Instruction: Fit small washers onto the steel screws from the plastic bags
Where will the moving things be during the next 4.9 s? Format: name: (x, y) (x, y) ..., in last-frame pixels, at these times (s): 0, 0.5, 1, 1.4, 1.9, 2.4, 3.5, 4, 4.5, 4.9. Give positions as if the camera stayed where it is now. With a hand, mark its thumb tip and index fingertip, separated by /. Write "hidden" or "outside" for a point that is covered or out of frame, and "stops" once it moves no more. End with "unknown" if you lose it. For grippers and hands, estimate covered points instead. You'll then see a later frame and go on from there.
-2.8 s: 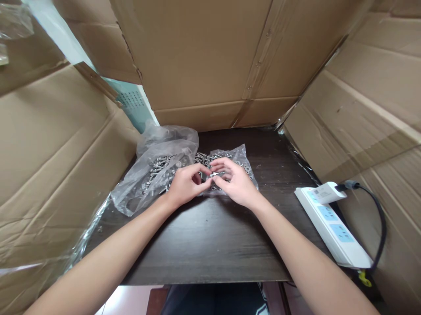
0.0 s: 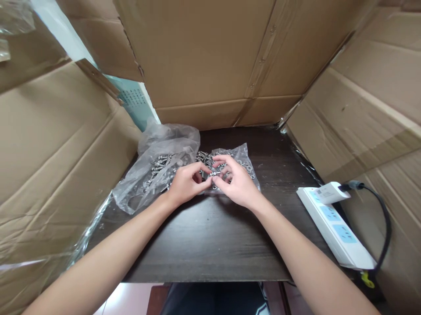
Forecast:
right hand: (215, 178)/(211, 162) (216, 175)/(210, 166) (216, 174)/(211, 169) (215, 175)/(210, 168) (216, 172)/(211, 166) (215, 176)/(209, 166) (215, 174)/(212, 167) (217, 176)/(212, 165) (217, 172)/(213, 169) (214, 174)/(210, 170)

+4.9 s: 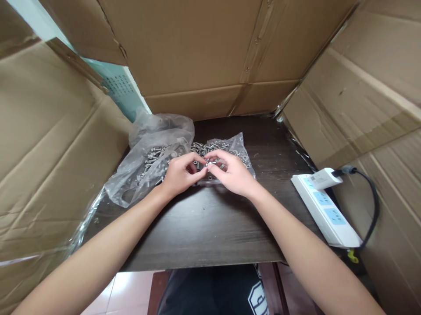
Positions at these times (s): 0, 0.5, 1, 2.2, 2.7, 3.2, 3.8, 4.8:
right hand: (208, 165)/(204, 161) (208, 165)/(205, 158) (209, 164)/(205, 151) (210, 160)/(205, 157) (209, 164)/(202, 158) (208, 164)/(204, 158) (210, 166)/(204, 157) (210, 161)/(208, 157)

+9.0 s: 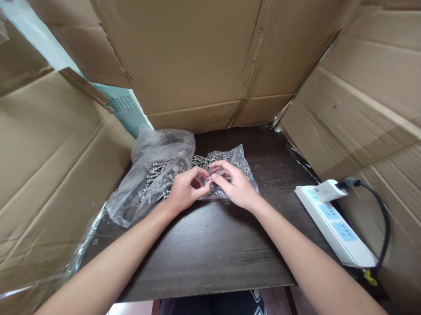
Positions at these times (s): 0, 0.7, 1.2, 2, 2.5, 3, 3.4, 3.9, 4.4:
right hand: (212, 175)/(208, 170) (211, 184)/(208, 169) (211, 181)/(210, 168) (213, 177)/(209, 171) stops

